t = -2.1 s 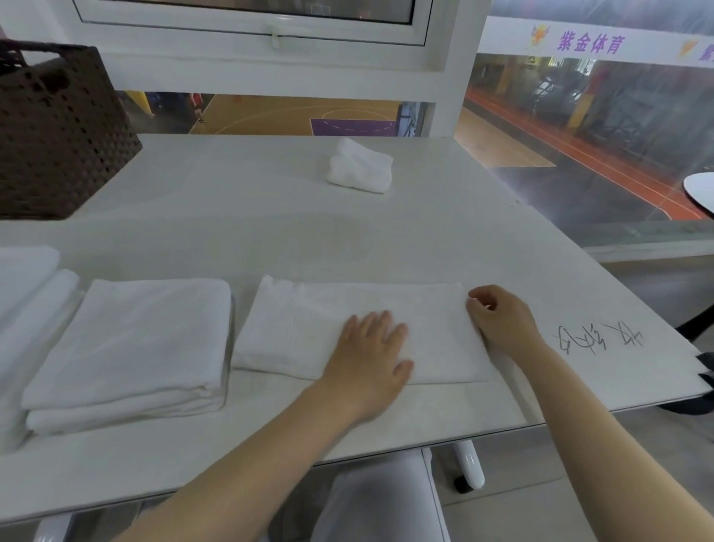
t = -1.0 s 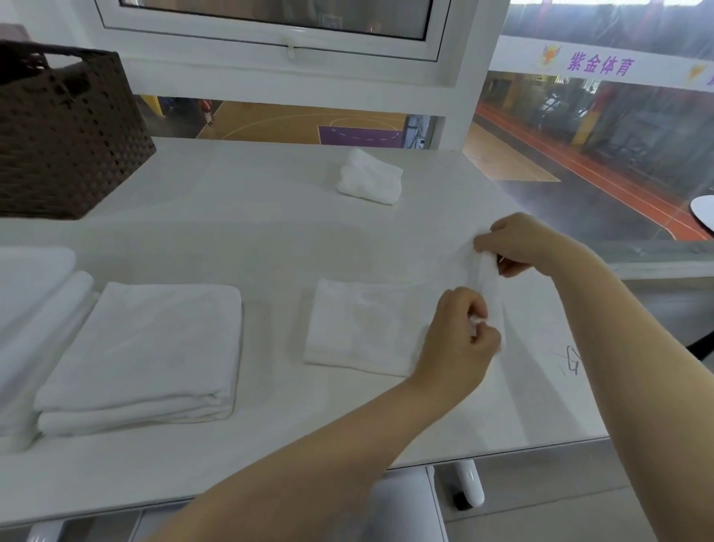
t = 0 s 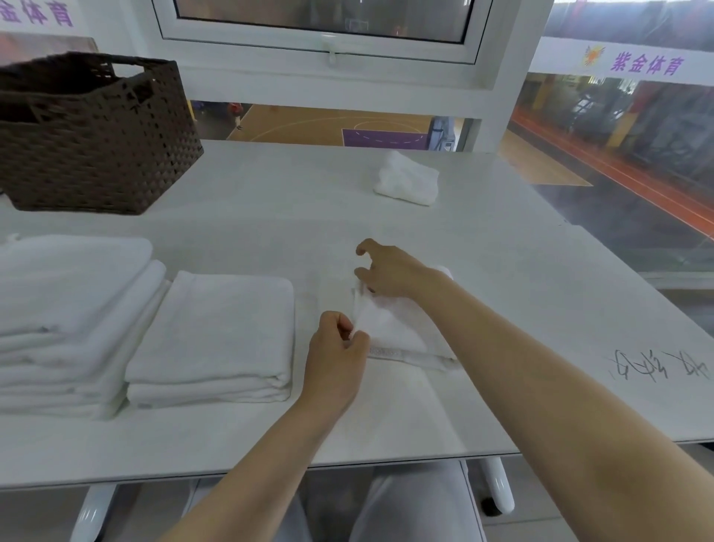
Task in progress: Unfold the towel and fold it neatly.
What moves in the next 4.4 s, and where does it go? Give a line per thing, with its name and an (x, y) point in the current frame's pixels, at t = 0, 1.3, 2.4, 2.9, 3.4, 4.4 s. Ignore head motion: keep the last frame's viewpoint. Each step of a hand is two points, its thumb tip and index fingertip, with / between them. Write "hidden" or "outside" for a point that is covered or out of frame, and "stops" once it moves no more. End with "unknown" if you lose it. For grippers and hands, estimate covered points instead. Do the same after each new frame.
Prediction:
white towel: (402, 318) (405, 316) (423, 326) (304, 281) (224, 306) (237, 312)
left hand: (357, 335)/(353, 331) (375, 321)/(360, 293) (408, 335)/(402, 286) (267, 298)/(262, 248) (171, 327)/(176, 279) (227, 305)/(222, 273)
right hand: (361, 267)/(360, 255) (447, 322)/(448, 300) (445, 348)/(457, 315) (332, 290)/(342, 252) (246, 312)/(260, 277) (251, 315)/(263, 283)

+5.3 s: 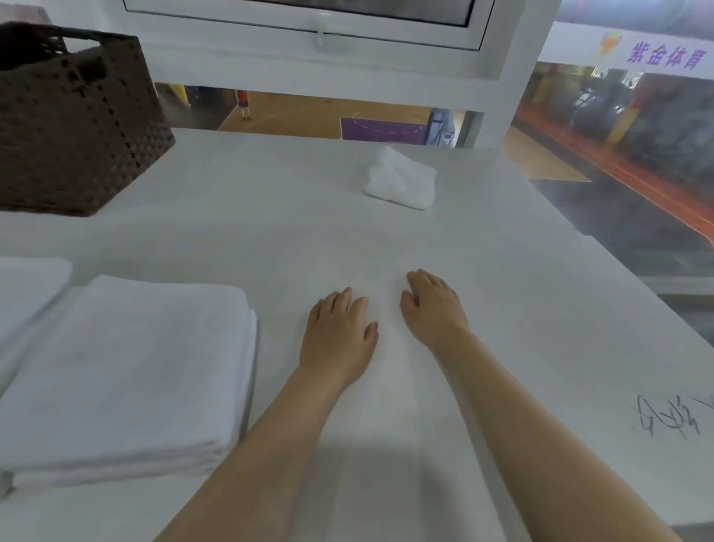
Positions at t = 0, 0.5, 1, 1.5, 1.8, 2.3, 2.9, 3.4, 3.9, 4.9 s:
white towel: (400, 180) (400, 180) (393, 174) (388, 200) (382, 244) (405, 332) (380, 368) stops
left hand: (371, 321)/(361, 297) (366, 312)/(360, 298) (369, 313)/(361, 296) (368, 310)/(358, 293) (361, 289)/(340, 256) (360, 320)/(361, 301) (309, 386)/(320, 382) (334, 309)/(340, 287) (372, 349)/(363, 325) (373, 395)/(385, 355)
right hand: (410, 294)/(409, 291) (403, 224)/(415, 202) (414, 209)/(417, 189) (428, 226)/(419, 214) (437, 271)/(424, 257) (483, 344)/(454, 325) (420, 411)/(434, 348) (421, 409)/(414, 357) (424, 407)/(418, 350) (396, 354)/(389, 326)

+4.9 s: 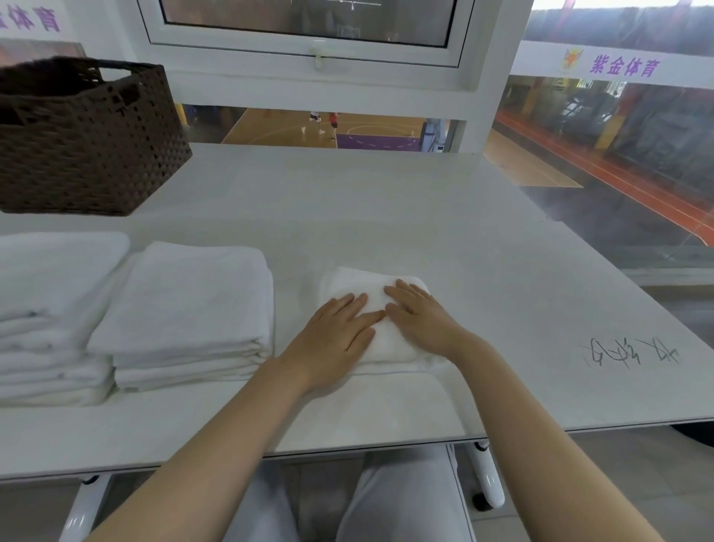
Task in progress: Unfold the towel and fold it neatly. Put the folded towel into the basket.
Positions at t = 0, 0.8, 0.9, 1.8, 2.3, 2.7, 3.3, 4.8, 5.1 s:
white towel: (377, 317) (382, 337) (383, 339) (178, 250) (183, 276) (188, 284) (197, 250) stops
brown wicker basket: (87, 136) (87, 136) (87, 136) (87, 136) (87, 136) (87, 136) (87, 136) (292, 168) (352, 161)
left hand: (374, 327)/(382, 307) (362, 343)/(324, 306) (366, 350)/(329, 304) (123, 257)/(141, 215) (179, 256)/(178, 253) (189, 276)/(176, 242) (76, 147)/(62, 112) (250, 123)/(259, 116) (350, 131)/(356, 129)
right hand: (391, 305)/(385, 288) (409, 338)/(428, 315) (407, 344)/(430, 316) (216, 240)/(249, 212) (203, 275)/(213, 235) (205, 281)/(232, 254) (142, 157)/(154, 149) (333, 125)/(340, 135) (435, 129)/(433, 141)

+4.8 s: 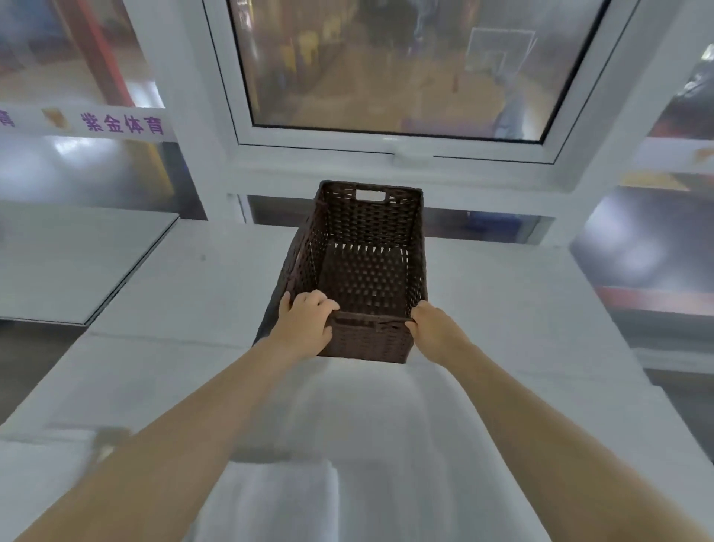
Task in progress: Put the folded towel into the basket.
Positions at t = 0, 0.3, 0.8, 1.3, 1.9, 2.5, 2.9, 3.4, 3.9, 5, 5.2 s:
white towel: (273, 503) (273, 503) (273, 503) (273, 503) (273, 503) (273, 503) (281, 518) (310, 515) (331, 514) (330, 521) (332, 522)
brown wicker basket: (359, 274) (431, 275) (511, 337) (547, 407) (554, 435) stops
stack of folded white towels: (273, 505) (273, 505) (273, 505) (273, 505) (273, 505) (273, 505) (283, 525) (312, 521) (333, 520) (332, 524) (334, 526)
left hand: (329, 324)/(337, 305) (428, 340)/(433, 327) (550, 390)/(543, 387) (637, 540)/(630, 538) outside outside/(290, 497) outside/(242, 528) outside/(270, 515) outside/(272, 509) outside/(281, 510) outside/(282, 514)
right hand: (410, 319)/(417, 329) (522, 340)/(517, 346) (654, 398)/(645, 406) outside outside outside/(383, 532) outside/(331, 511) outside/(341, 521) (333, 534)/(367, 493) (343, 535)/(338, 513) outside/(352, 517)

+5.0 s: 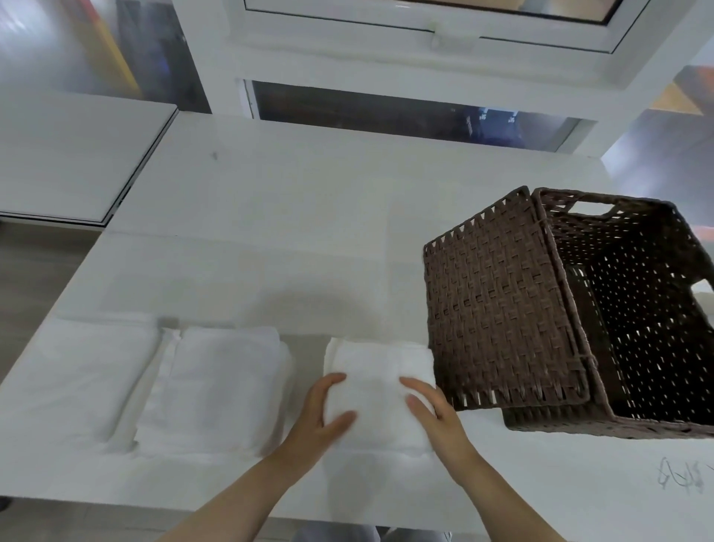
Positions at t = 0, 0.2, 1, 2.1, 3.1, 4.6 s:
white towel: (379, 391) (380, 392) (380, 378) outside (581, 273) (554, 272)
stack of folded white towels: (379, 394) (380, 396) (379, 381) (712, 261) (578, 281) (552, 279)
left hand: (359, 414)/(345, 379) (349, 403)/(346, 382) (358, 396)/(343, 359) outside/(712, 223) (597, 280)/(592, 260) (553, 274)/(555, 236)
right hand: (405, 396)/(398, 380) (406, 403)/(410, 384) (413, 387)/(423, 365) outside (614, 285)/(620, 275) (604, 274)/(587, 288)

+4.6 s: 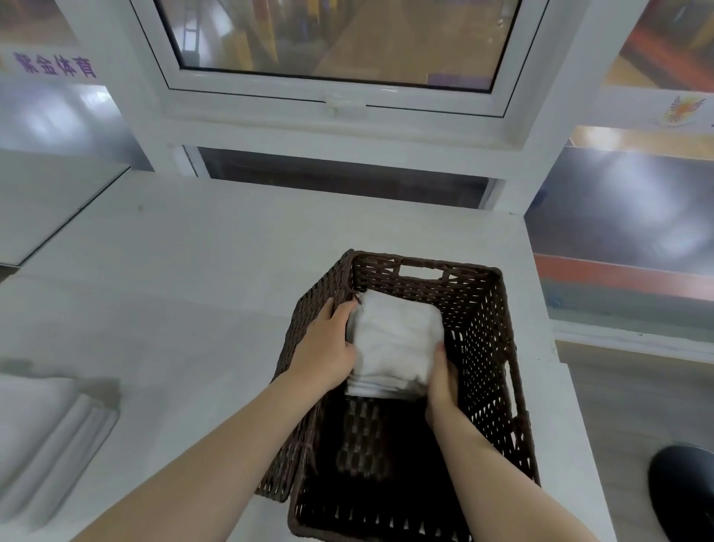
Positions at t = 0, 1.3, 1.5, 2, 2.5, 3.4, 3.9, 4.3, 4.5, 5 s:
stack of folded white towels: (47, 445) (47, 445) (47, 445) (47, 445) (65, 427) (97, 436) (151, 440) (172, 442) (166, 444) (177, 444)
left hand: (340, 342)/(355, 301) (349, 338)/(358, 305) (339, 333)/(344, 306) (176, 431)/(191, 406) outside outside (32, 476)/(16, 434) (45, 465)/(50, 437) (33, 462)/(53, 433) (66, 469)/(67, 435)
right hand: (437, 343)/(438, 356) (354, 354)/(345, 363) (352, 382)/(369, 355) (224, 422)/(219, 401) (63, 508)/(69, 471) (24, 452)/(91, 445) (102, 435)/(148, 424) (115, 449)/(183, 440) (97, 449)/(139, 458) (111, 450)/(151, 452)

